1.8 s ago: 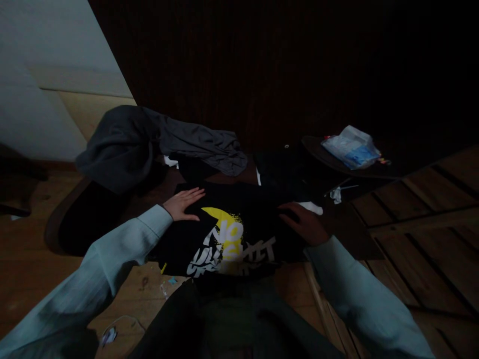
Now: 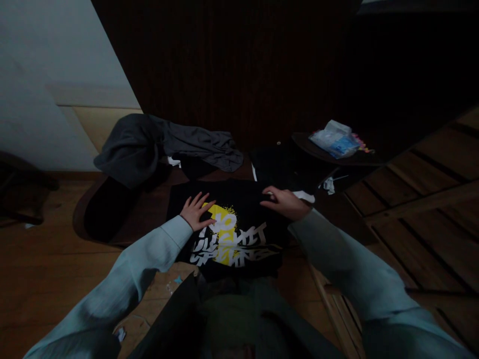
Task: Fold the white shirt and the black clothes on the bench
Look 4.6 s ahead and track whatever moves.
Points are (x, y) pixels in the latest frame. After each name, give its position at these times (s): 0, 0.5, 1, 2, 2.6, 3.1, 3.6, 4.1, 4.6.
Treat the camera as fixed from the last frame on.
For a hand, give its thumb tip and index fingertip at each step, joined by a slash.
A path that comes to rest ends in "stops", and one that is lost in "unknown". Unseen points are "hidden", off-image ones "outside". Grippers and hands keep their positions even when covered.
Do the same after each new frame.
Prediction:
right hand: (266, 201)/(265, 194) (259, 208)/(262, 206) (259, 207)/(259, 203) (261, 205)/(261, 206) (261, 206)/(261, 206) (253, 197)/(239, 193) (254, 179)/(249, 181) (249, 182)/(244, 179) (265, 235)/(259, 219)

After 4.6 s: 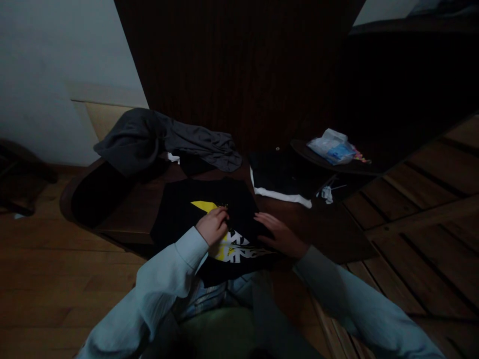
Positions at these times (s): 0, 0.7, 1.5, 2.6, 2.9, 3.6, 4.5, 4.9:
left hand: (224, 222)/(229, 221) (239, 187)/(238, 187) (236, 187)/(242, 185) (232, 207)/(236, 200) (227, 209)/(231, 207) (186, 209)/(182, 196) (196, 201)/(191, 186) (197, 204)/(191, 186)
right hand: (258, 234)/(253, 218) (269, 239)/(261, 235) (263, 234)/(260, 233) (260, 231)/(255, 224) (259, 231)/(255, 224) (236, 214)/(235, 195) (233, 204)/(237, 190) (223, 198)/(224, 186)

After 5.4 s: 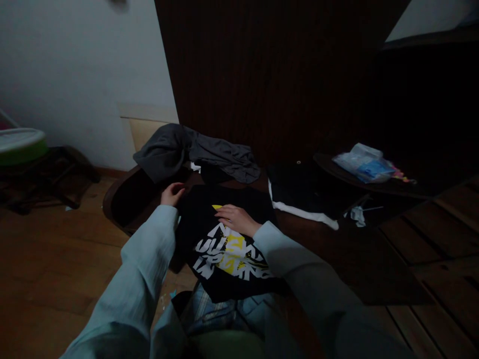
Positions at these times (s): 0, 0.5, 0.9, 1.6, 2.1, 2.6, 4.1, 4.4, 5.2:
black T-shirt with white and yellow print: (228, 240) (227, 240) (226, 240) (228, 240) (230, 240) (237, 243) stops
left hand: (188, 188)/(187, 186) (192, 194)/(187, 196) (192, 194)/(187, 196) (193, 194)/(188, 196) (197, 206)/(189, 203) (212, 213)/(211, 207) (210, 270)/(224, 257) (212, 275)/(227, 260) (225, 256)/(223, 232)
right hand: (220, 219)/(215, 218) (220, 222)/(217, 219) (220, 220)/(219, 221) (219, 221)/(212, 208) (216, 226)/(210, 216) (217, 222)/(214, 217) (220, 209)/(217, 203) (222, 207)/(220, 196) (230, 206)/(225, 196)

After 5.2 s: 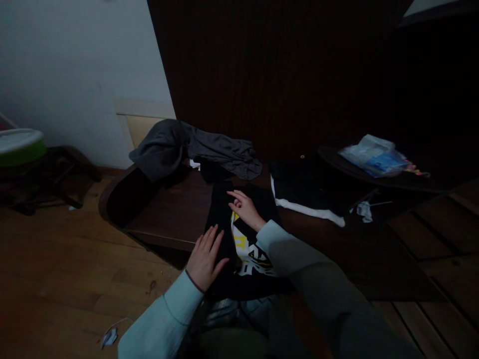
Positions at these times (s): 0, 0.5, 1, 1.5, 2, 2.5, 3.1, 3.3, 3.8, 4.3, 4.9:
left hand: (227, 257)/(224, 232) (225, 210)/(225, 210) (237, 196)/(236, 198) (245, 215)/(240, 200) (244, 217)/(239, 200) (243, 216)/(246, 213) (239, 204)/(240, 185) (237, 201)/(241, 190) (233, 194)/(230, 181) stops
right hand: (231, 204)/(225, 195) (233, 205)/(230, 193) (239, 198)/(239, 193) (262, 201)/(261, 197) (270, 221)/(275, 216) (262, 218)/(257, 213) (246, 233)/(244, 225) (260, 248)/(260, 240) (288, 271)/(271, 257) (251, 300)/(239, 286) (256, 248)/(252, 235)

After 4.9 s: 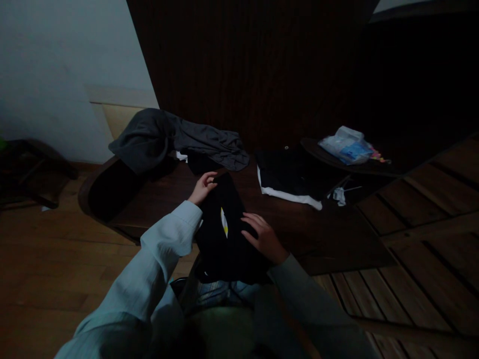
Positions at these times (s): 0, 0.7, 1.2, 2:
left hand: (218, 185)/(217, 175) (225, 190)/(220, 180) (221, 188)/(212, 186) (223, 189)/(217, 188)

